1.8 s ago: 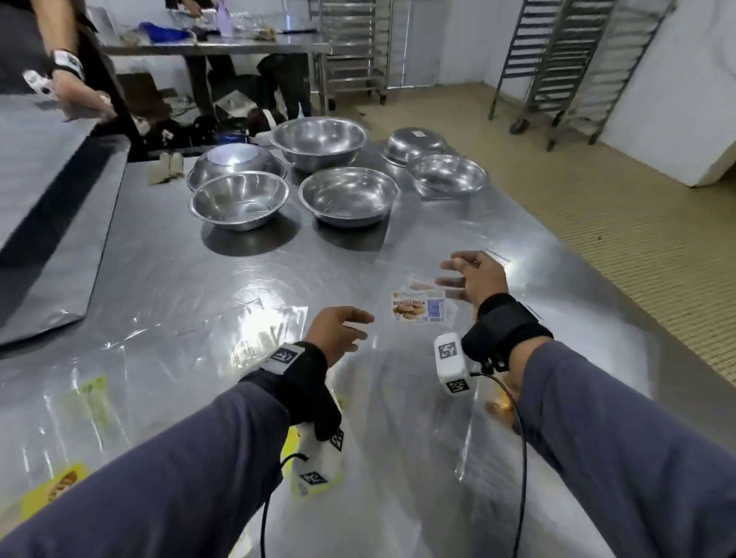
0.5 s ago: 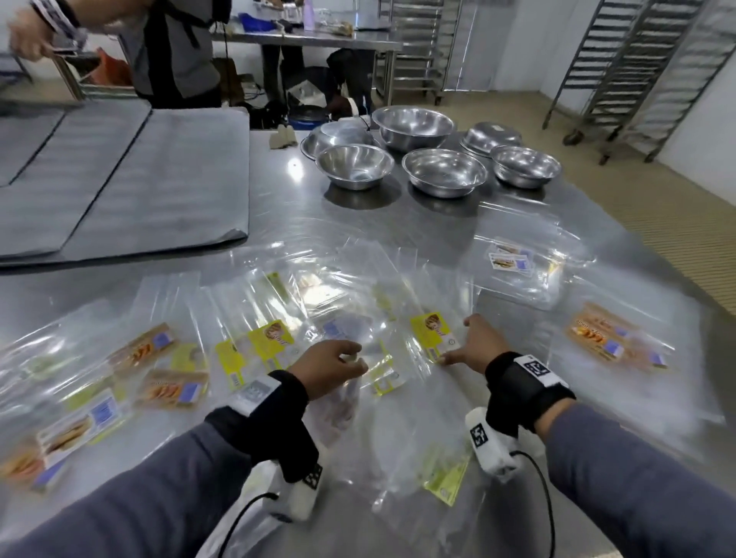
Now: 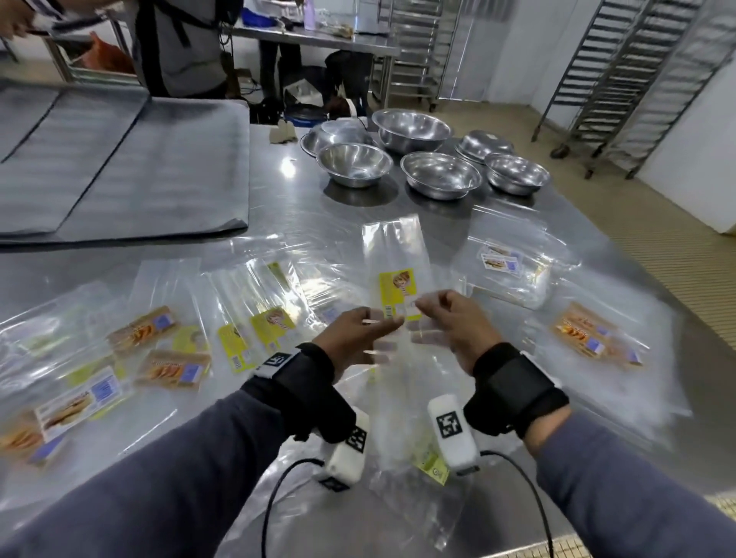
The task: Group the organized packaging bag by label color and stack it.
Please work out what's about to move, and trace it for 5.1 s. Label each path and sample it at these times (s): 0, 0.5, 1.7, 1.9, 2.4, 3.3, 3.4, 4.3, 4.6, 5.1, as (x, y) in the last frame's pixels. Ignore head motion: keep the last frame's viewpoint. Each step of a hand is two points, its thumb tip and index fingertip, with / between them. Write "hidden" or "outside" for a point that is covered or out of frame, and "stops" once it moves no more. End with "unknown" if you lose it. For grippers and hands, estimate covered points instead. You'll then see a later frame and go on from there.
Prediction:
clear bag with yellow label: (399, 293) (200, 310) (182, 346) (181, 343) (159, 326) outside outside outside stops
clear bag with yellow label: (274, 327) (274, 327) (247, 342) (253, 336) (241, 292) outside outside hidden hidden hidden
left hand: (397, 317)/(392, 318) (197, 342)/(194, 318) (162, 398)/(177, 374) (161, 390)/(177, 374) (125, 378)/(131, 345) outside outside outside outside outside
right hand: (415, 301)/(423, 301) (310, 340)/(330, 318) (258, 372)/(273, 345) (265, 365)/(276, 338) (260, 317)/(251, 301) outside outside outside outside (59, 388)/(90, 334)

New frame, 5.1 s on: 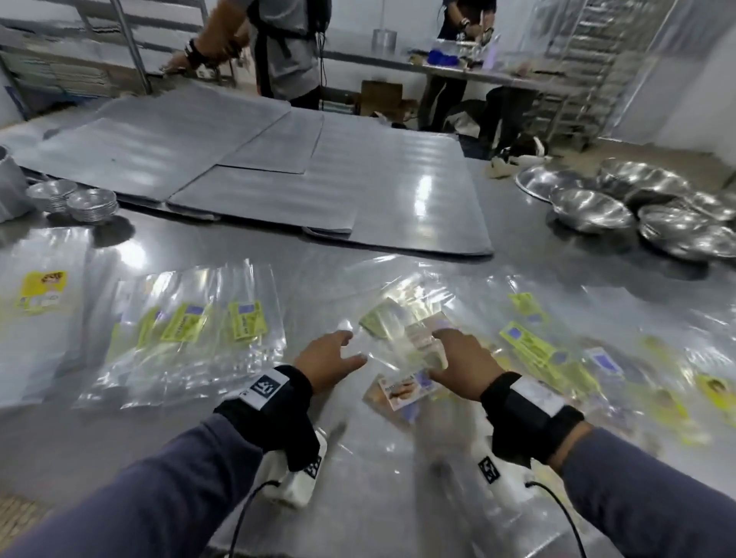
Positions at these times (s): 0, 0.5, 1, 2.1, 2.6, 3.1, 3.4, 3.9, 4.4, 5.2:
clear bag with white label: (407, 388) (406, 373) (412, 355) (321, 373) (291, 373) hidden hidden hidden hidden hidden
clear bag with orange label: (433, 330) (433, 330) (433, 330) (362, 340) (295, 353) (285, 366) (279, 373) (268, 388) (319, 276) (703, 322)
clear bag with orange label: (389, 405) (389, 405) (389, 405) hidden (385, 384) (359, 331) (280, 370) (288, 388) (352, 277) outside
left hand: (361, 356)/(348, 331) (405, 398)/(383, 362) (389, 358)/(368, 356) (294, 347)/(297, 358) (257, 358)/(270, 334) (242, 366)/(261, 340) (242, 370)/(263, 347) (256, 375)/(260, 355) (299, 286)/(301, 241) (652, 274)/(646, 268)
right hand: (419, 368)/(427, 329) (455, 417)/(451, 363) (435, 404)/(434, 361) (352, 373)/(350, 356) (362, 418)/(393, 366) (363, 350)/(362, 335) (303, 369)/(307, 338) (292, 418)/(274, 364) (381, 290)/(378, 315) outside

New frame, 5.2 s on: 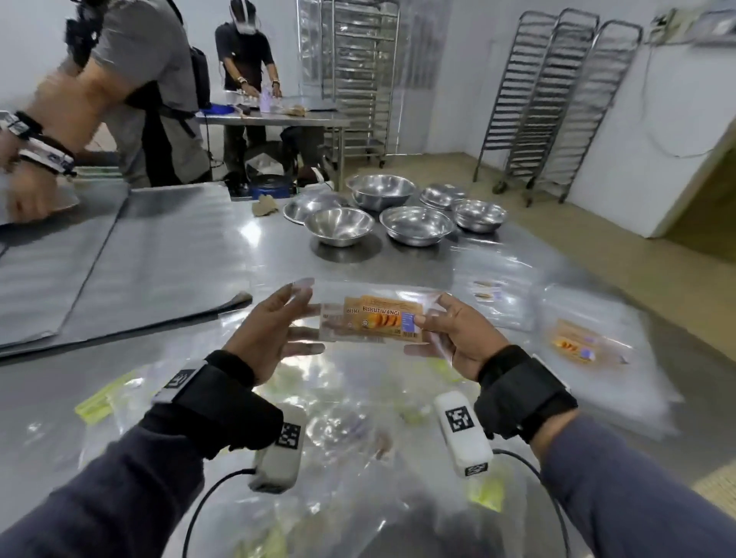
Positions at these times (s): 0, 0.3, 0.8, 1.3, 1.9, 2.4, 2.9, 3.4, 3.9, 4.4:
clear bag with white label: hidden (475, 296) (546, 228) (496, 309) (484, 296) (490, 290) stops
clear bag with orange label: (368, 319) (529, 298) (620, 244) (601, 341) (589, 342) stops
left hand: (305, 294)/(311, 286) (457, 288)/(453, 265) (518, 223)/(518, 197) (492, 292)/(482, 276) (488, 295)/(457, 277) (509, 294)/(481, 273) (488, 368)/(456, 335) (393, 409)/(366, 402) (341, 391)/(315, 369) (242, 420)/(243, 415)
right hand: (407, 323)/(410, 308) (567, 301)/(565, 287) (654, 252)/(659, 232) (624, 354)/(638, 346) (616, 356)/(625, 350) (609, 345)/(639, 334) (536, 387)/(535, 351) (438, 410)/(443, 384) (412, 397)/(426, 362) (284, 431)/(286, 383)

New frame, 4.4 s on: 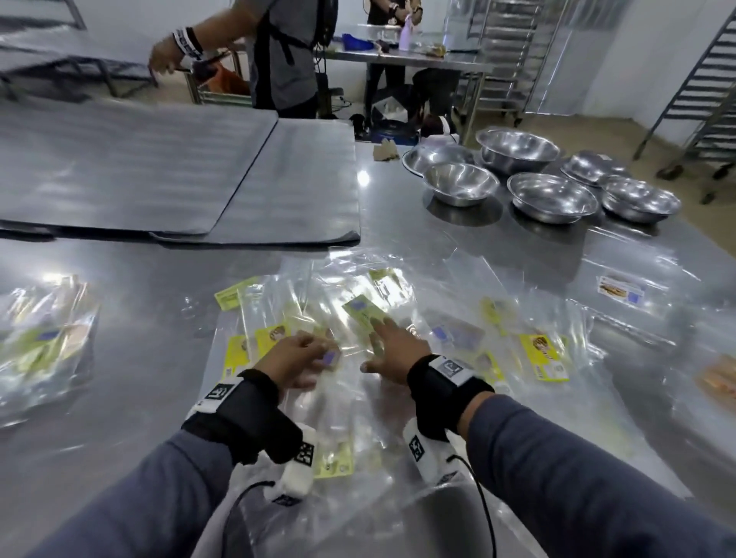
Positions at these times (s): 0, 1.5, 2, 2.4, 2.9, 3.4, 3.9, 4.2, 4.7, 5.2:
clear bag with green label: (365, 313) (320, 353) (319, 353) (275, 337) (271, 354) (251, 331) (127, 328) outside outside outside
clear bag with green label: hidden (349, 346) (392, 288) (412, 288) (375, 304) (366, 241) (203, 257) (54, 255) (36, 328) (39, 332)
clear bag with green label: (385, 280) (385, 280) (385, 280) (385, 280) (387, 272) (388, 264) (216, 301) (75, 302) hidden hidden
left hand: (328, 346)/(329, 342) (300, 364)/(306, 357) (298, 364)/(299, 358) (253, 345)/(266, 337) (247, 364)/(252, 360) (237, 346)/(248, 333) (89, 344)/(94, 322) outside outside (23, 351)/(9, 325)
right hand: (361, 367)/(370, 325) (361, 352)/(387, 329) (413, 301)/(410, 292) (419, 263)/(415, 270) (377, 289)/(359, 283) (390, 243)/(389, 245) (227, 281)/(223, 276) (88, 283)/(86, 276) (46, 347)/(84, 322) (111, 344)/(143, 311)

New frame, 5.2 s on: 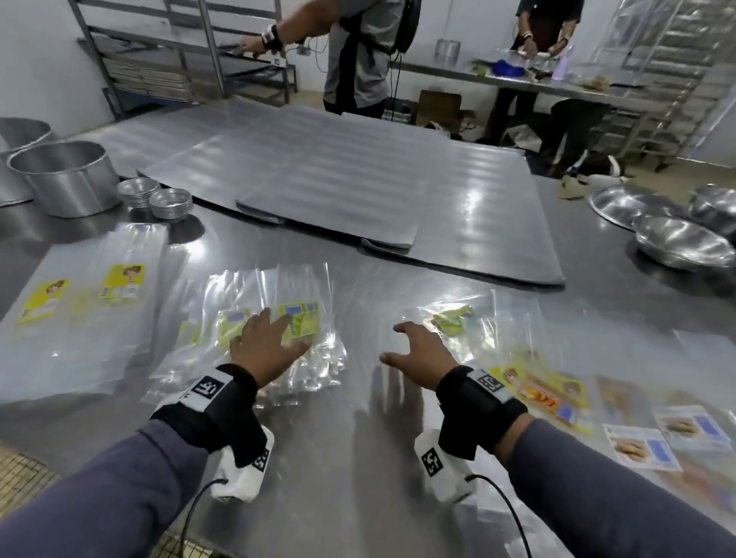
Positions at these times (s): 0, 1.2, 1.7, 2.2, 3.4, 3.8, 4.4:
clear bag with orange label: (543, 397) (515, 396) (523, 373) (531, 351) hidden hidden outside
clear bag with white label: (642, 448) (619, 430) (546, 413) (548, 355) (577, 412) (674, 400) outside
clear bag with white label: (692, 428) (692, 428) (692, 428) (675, 422) (565, 420) (646, 400) outside
left hand: (304, 338)/(285, 309) (485, 399)/(490, 396) (514, 411)/(506, 400) (513, 366)/(504, 339) (540, 415)/(546, 395) (631, 386)/(631, 353) outside
right hand: (375, 351)/(390, 322) (608, 452)/(609, 406) (559, 434)/(558, 392) (633, 461)/(654, 452) (595, 458)/(596, 420) (716, 430)/(703, 435) outside

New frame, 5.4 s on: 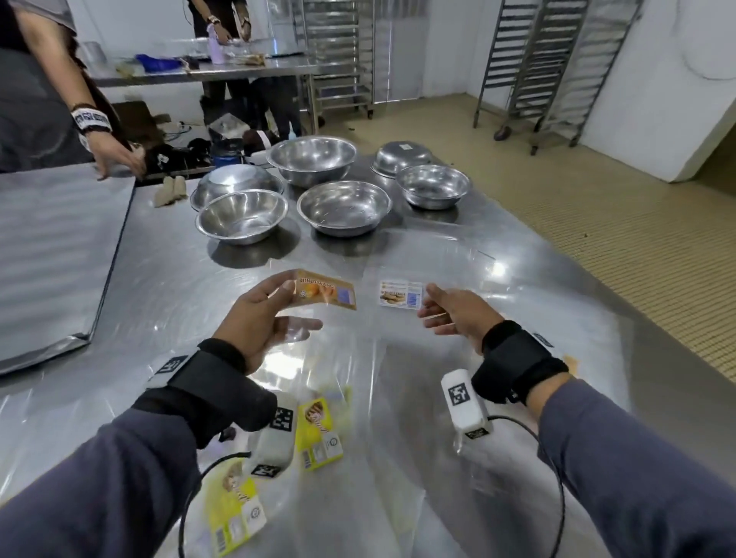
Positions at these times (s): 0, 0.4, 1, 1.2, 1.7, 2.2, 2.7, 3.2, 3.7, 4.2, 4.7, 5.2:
clear bag with orange label: (323, 290) (522, 254) (541, 380) (543, 385) (533, 375) stops
clear bag with orange label: hidden hidden hidden hidden (103, 546) (103, 546) (103, 546) (75, 553) (22, 557) outside outside outside
clear bag with orange label: hidden hidden hidden hidden hidden hidden hidden (166, 444) (161, 444) (154, 448) (89, 476) outside
left hand: (290, 285)/(304, 275) (488, 250)/(486, 224) (523, 372)/(524, 363) (522, 381)/(490, 347) (341, 454)/(335, 413) (194, 496)/(194, 456) (108, 522)/(123, 491) (68, 556)/(28, 477) outside outside outside outside
right hand: (427, 284)/(425, 300) (571, 260)/(586, 228) (577, 396)/(616, 374) (571, 402)/(617, 374) (408, 488)/(425, 427) (313, 487)/(351, 426) (172, 529)/(213, 456) (160, 537)/(209, 458) (139, 533)/(186, 450) (129, 525)/(172, 453) (131, 468)/(139, 452) outside

